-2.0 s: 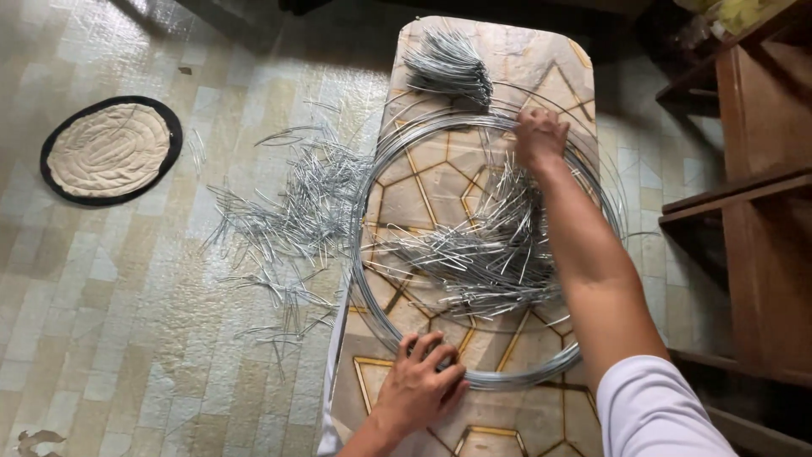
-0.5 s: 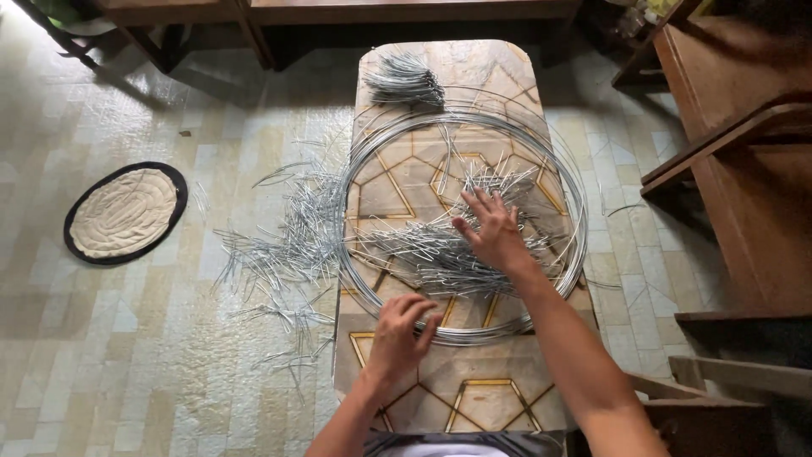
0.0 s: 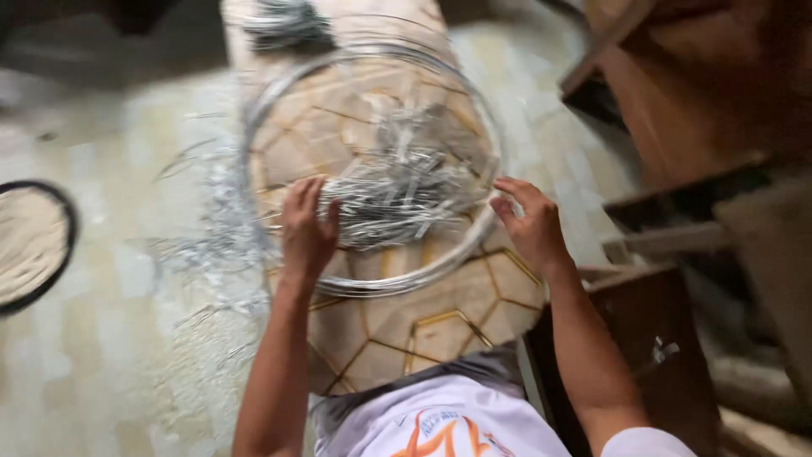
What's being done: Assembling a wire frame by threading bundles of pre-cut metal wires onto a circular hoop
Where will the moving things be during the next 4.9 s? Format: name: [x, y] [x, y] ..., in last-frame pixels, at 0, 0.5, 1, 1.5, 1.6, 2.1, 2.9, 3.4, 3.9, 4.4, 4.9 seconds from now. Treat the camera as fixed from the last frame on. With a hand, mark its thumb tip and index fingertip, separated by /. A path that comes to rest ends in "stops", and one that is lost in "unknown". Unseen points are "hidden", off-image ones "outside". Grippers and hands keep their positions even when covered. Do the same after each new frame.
short bent metal wire: hidden [659, 361] [664, 363] [746, 308] [687, 309] [358, 313] [366, 337] [388, 322] [381, 296] [389, 306] [397, 317]
left hand: [338, 200]/[325, 179] [354, 210]/[343, 189] [361, 210]/[348, 188] [348, 211]/[338, 194] [347, 220]/[338, 201] [311, 278]/[335, 266] [319, 284]/[341, 313] [325, 292]/[349, 324] [324, 291]/[352, 320] [319, 311]/[358, 329] [310, 316]/[349, 336]
right hand: [498, 200]/[498, 185] [665, 399]/[669, 386] [657, 380]/[666, 367] [698, 334]/[699, 333] [621, 294]/[618, 290] [380, 331]/[371, 326] [399, 338]/[380, 335] [422, 318]/[410, 321] [410, 296]/[406, 295] [461, 286]/[442, 271] [453, 249]/[434, 277]

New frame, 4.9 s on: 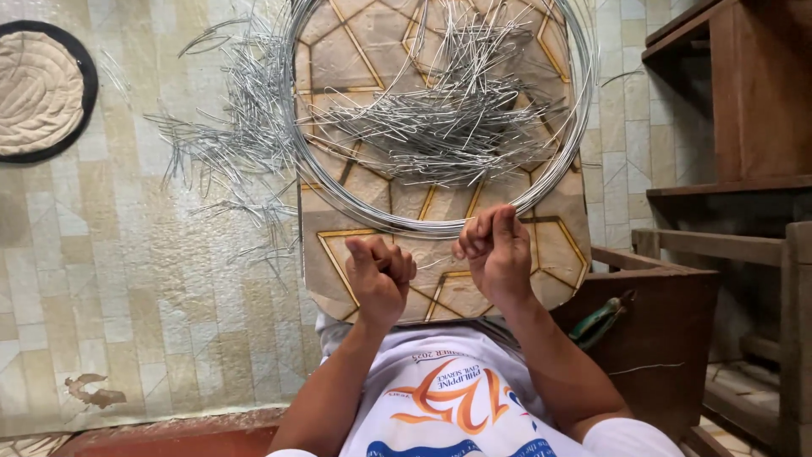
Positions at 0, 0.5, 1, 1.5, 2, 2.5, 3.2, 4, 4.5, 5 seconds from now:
short bent metal wire: [434, 264] [448, 251] [440, 255] [432, 256] [440, 256] [441, 239] [408, 234] [439, 223] [446, 225] [438, 229]
left hand: [344, 242]/[380, 271] [357, 268]/[392, 291] [384, 278]/[410, 297] [416, 293]/[410, 313] [377, 303]/[420, 312] [380, 313]/[423, 243] [353, 232]/[368, 267] [356, 220]/[361, 261] [355, 221]/[360, 260] [349, 225]/[356, 264]
right hand: [514, 207]/[483, 232] [476, 206]/[466, 191] [470, 207]/[457, 190] [455, 210]/[439, 208] [455, 216]/[438, 217] [467, 189]/[454, 189] [446, 190]/[435, 192] [499, 190]/[495, 180] [527, 200]/[521, 192] [502, 220]/[497, 212]

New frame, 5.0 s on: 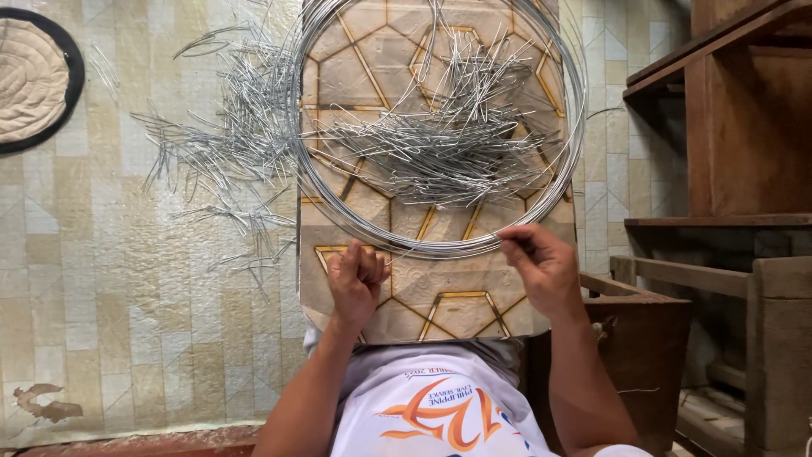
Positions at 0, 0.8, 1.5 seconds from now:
short bent metal wire: [441, 250] [409, 257] [430, 258]
left hand: [353, 241]/[357, 280] [344, 290]/[379, 279] [407, 264]/[410, 294]
right hand: [504, 245]/[499, 236] [439, 268]/[429, 275] [466, 258]/[457, 221]

